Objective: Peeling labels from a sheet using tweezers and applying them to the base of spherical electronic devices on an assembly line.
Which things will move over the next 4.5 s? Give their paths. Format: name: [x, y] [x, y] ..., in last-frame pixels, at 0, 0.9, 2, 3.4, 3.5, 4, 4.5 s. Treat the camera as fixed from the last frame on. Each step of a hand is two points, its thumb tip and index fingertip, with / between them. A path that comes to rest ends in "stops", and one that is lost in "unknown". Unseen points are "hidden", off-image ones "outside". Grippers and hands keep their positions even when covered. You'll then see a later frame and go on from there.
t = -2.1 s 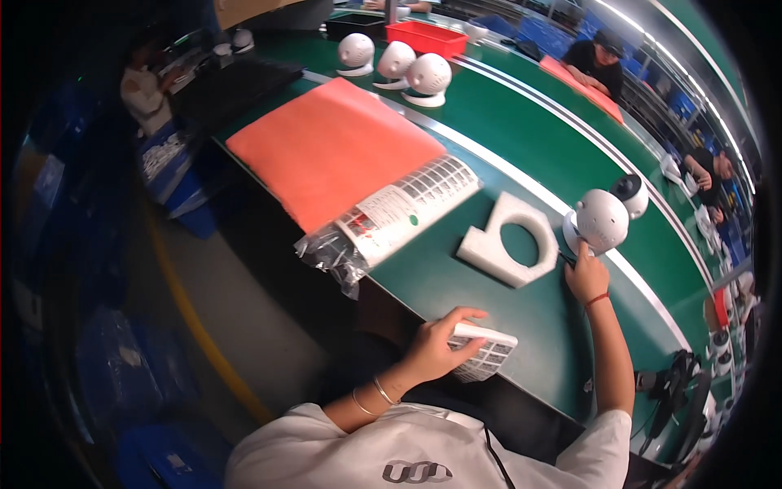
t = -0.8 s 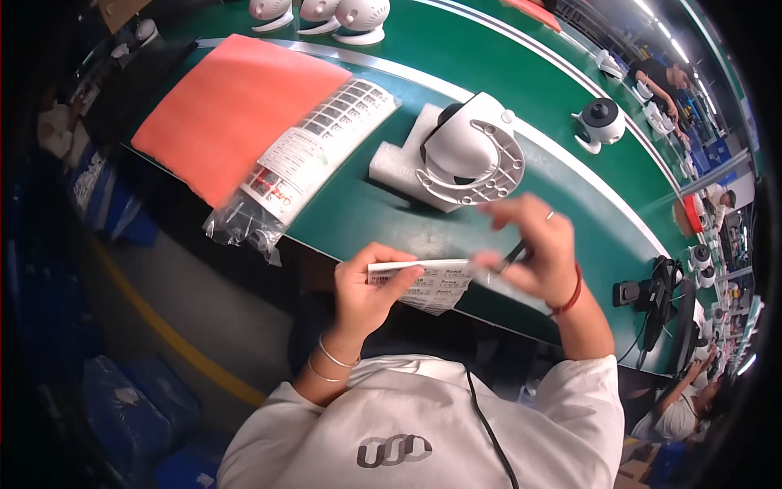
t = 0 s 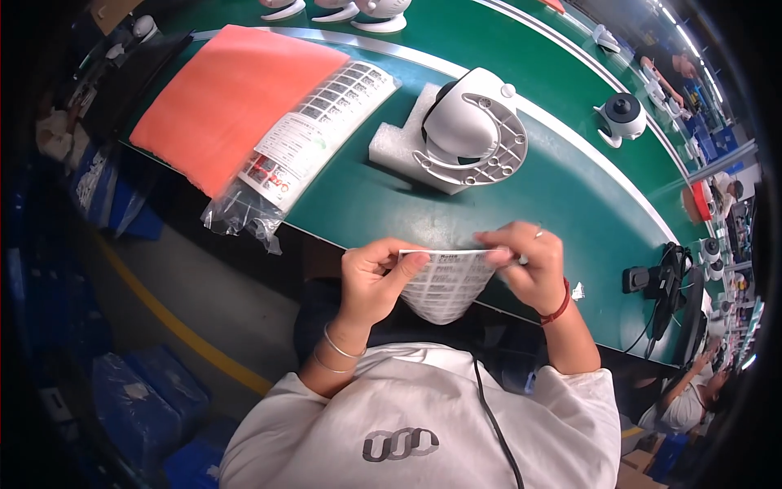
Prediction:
folded label sheet: [444, 281] [444, 279] [430, 268] [402, 271] [400, 271] [418, 264] [448, 258]
black tweezers: [516, 259] [513, 276] [481, 231] [500, 234] [578, 237] [595, 140] [550, 118]
white spherical device: [472, 125] [472, 125] [472, 125] [472, 125] [472, 125] [566, 108] [603, 93]
left hand: [423, 257]/[424, 249] [439, 252]/[432, 225] [412, 262]/[399, 203] [383, 263]/[381, 220] [382, 263]/[381, 222] [397, 257]/[401, 228] [418, 242]/[420, 232]
right hand: [498, 244]/[494, 243] [498, 278]/[501, 252] [475, 226]/[475, 212] [494, 218]/[492, 204] [579, 203]/[565, 187] [571, 146]/[586, 142] [549, 118]/[550, 100]

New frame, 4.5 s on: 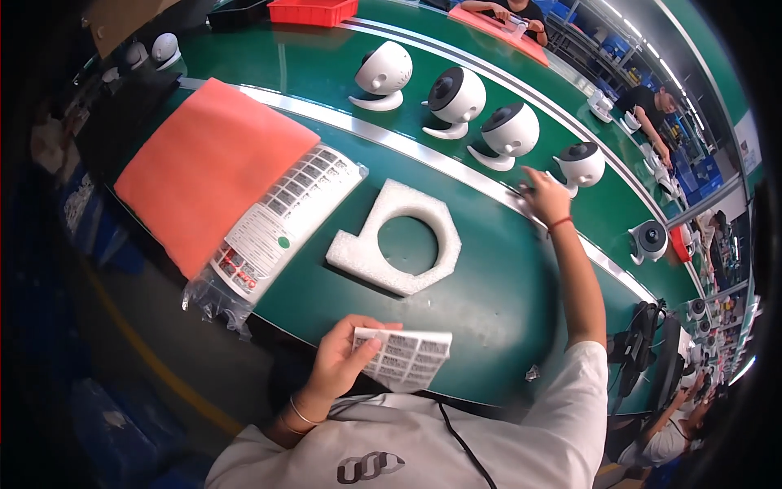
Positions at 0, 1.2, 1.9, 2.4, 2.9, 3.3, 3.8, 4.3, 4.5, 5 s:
folded label sheet: [404, 357] [386, 366] [391, 369] [397, 382] [391, 395] [390, 380] [390, 380] [384, 377] [380, 372] [377, 369]
black tweezers: [525, 189] [485, 151] [545, 347] [525, 395] [454, 389] [499, 364] [456, 402] [460, 371] [435, 351] [426, 331]
white spherical device: [453, 99] [497, 120] [585, 287] stops
left hand: [377, 342]/[380, 331] [383, 361]/[375, 341] [385, 368]/[384, 346] [400, 373]/[388, 348] [393, 381]/[391, 368] [383, 362]/[380, 356] [382, 366]/[383, 354] [378, 364]/[370, 325] [374, 361]/[364, 320] [372, 361]/[365, 322]
right hand: [525, 189]/[527, 171] [483, 158]/[485, 150] [554, 320]/[534, 319] [479, 374]/[482, 362] [424, 371]/[426, 366] [481, 368]/[489, 350] [428, 398]/[429, 386] [441, 363]/[441, 356] [433, 341]/[421, 321] [424, 319]/[413, 298]

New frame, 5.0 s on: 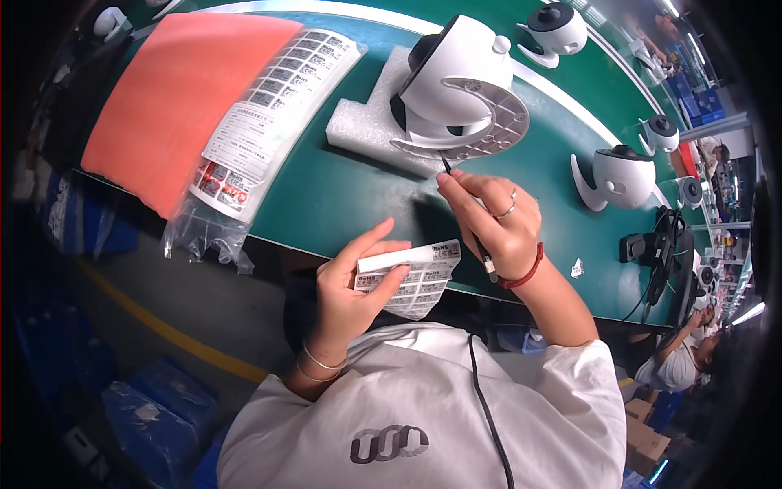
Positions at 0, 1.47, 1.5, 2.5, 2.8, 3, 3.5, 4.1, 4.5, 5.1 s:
black tweezers: [469, 220] hidden hidden [601, 115] [627, 102] [659, 87] [607, 155] [483, 270] [477, 271] [550, 260]
white spherical device: [464, 88] outside outside [562, 5] stops
white spherical device: [555, 32] [555, 32] [555, 32] [613, 81] [630, 91] [625, 67] [461, 93] stops
left hand: [404, 268]/[391, 219] [402, 267]/[395, 230] [402, 268]/[395, 231] [401, 270]/[390, 247] [407, 268]/[397, 243] [409, 269]/[391, 238] [407, 274]/[401, 259] [406, 283]/[399, 275] [401, 277]/[391, 265] [392, 262]/[381, 250]
right hand: [462, 207]/[449, 178] [485, 24]/[485, 18] [487, 21]/[486, 16] [608, 128]/[598, 99] [630, 99]/[638, 99] [642, 90]/[651, 93] [487, 181]/[493, 114] [452, 282]/[446, 269] [449, 277]/[440, 267] [530, 262]/[538, 237]

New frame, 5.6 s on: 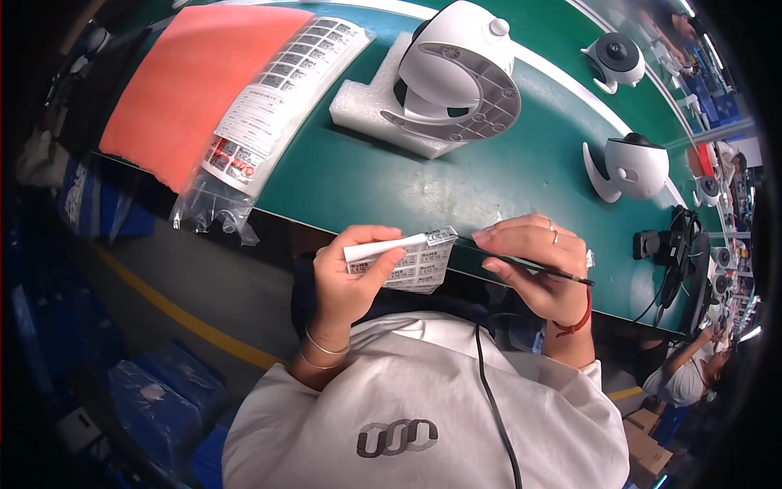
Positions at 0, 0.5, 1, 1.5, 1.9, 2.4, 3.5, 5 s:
folded label sheet: [409, 260] [403, 262] [402, 262] [402, 263] [398, 266] [403, 264] [396, 260] [426, 283]
black tweezers: [525, 260] [486, 225] [460, 204] [485, 191] [486, 203] [514, 84] outside [493, 268]
white spherical device: [461, 72] [461, 72] [461, 72] [461, 72] [461, 72] [457, 65] outside [593, 44]
right hand: [487, 265]/[489, 246] [472, 206]/[467, 191] [450, 190]/[443, 160] [457, 176]/[461, 157] [466, 180]/[456, 162] [493, 95]/[514, 83] outside [455, 266]/[455, 250]

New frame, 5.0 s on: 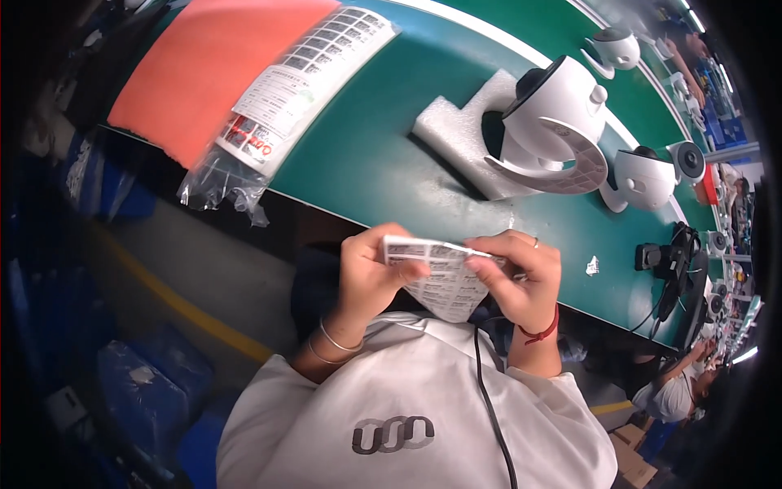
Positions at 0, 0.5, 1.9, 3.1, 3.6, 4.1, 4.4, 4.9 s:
folded label sheet: [440, 276] [444, 286] [451, 291] [459, 294] [460, 279] stops
black tweezers: [507, 265] [518, 273] [528, 287] [545, 282] [558, 290] [543, 257] [540, 247] [563, 226]
left hand: [434, 265]/[419, 241] [424, 265]/[422, 254] [455, 264]/[452, 227] [459, 278]/[453, 226] [454, 273]/[453, 238] stops
right hand: [469, 261]/[471, 244] [482, 259]/[485, 263] [495, 291]/[508, 265] [505, 283]/[509, 269] [520, 284]/[524, 277] [532, 236]/[539, 224] [531, 220]/[535, 208] [531, 216]/[545, 200]

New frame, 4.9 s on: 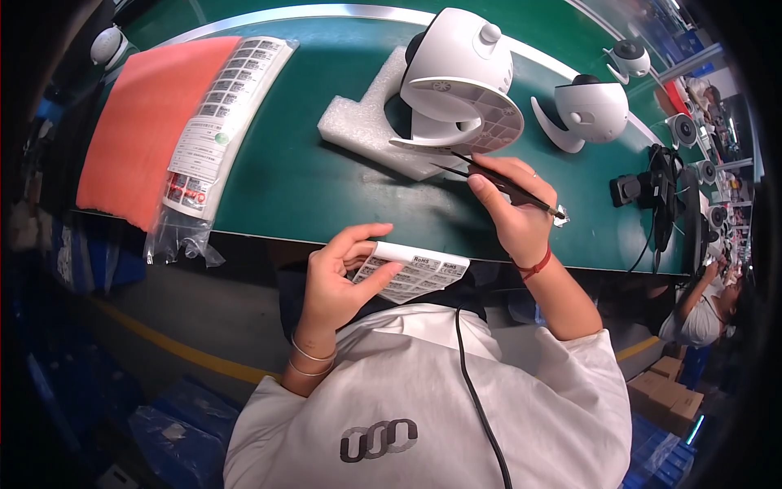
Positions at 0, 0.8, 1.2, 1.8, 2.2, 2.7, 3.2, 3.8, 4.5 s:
folded label sheet: [414, 273] [404, 330] [413, 332] [395, 311] [385, 289] [386, 277] [383, 227] [391, 256] [397, 274]
black tweezers: [503, 185] hidden hidden outside [542, 22] [494, 34] outside [481, 54] [460, 250]
white foam holder: [369, 122] [369, 122] [369, 122] [369, 122] [369, 122] [369, 122] [393, 90] [347, 99] [347, 99]
white spherical device: [461, 82] [461, 82] [481, 71] [575, 2] [567, 8] [579, 14] stops
white spherical device: hidden outside outside outside outside outside outside [426, 36] [429, 44]
left hand: [397, 267]/[388, 228] [396, 300]/[398, 279] [407, 299]/[403, 284] [359, 276]/[366, 268] [337, 244]/[348, 240] [329, 235]/[341, 232] [408, 158]/[396, 117] [369, 222]/[345, 199] [394, 249]/[388, 238]
right hand: [467, 184]/[475, 164] [582, 98]/[574, 75] [537, 70]/[536, 59] [564, 14]/[569, 10] [555, 27]/[559, 30] [500, 39]/[484, 23] [506, 2]/outside [478, 67]/[479, 51] [437, 230]/[433, 227]

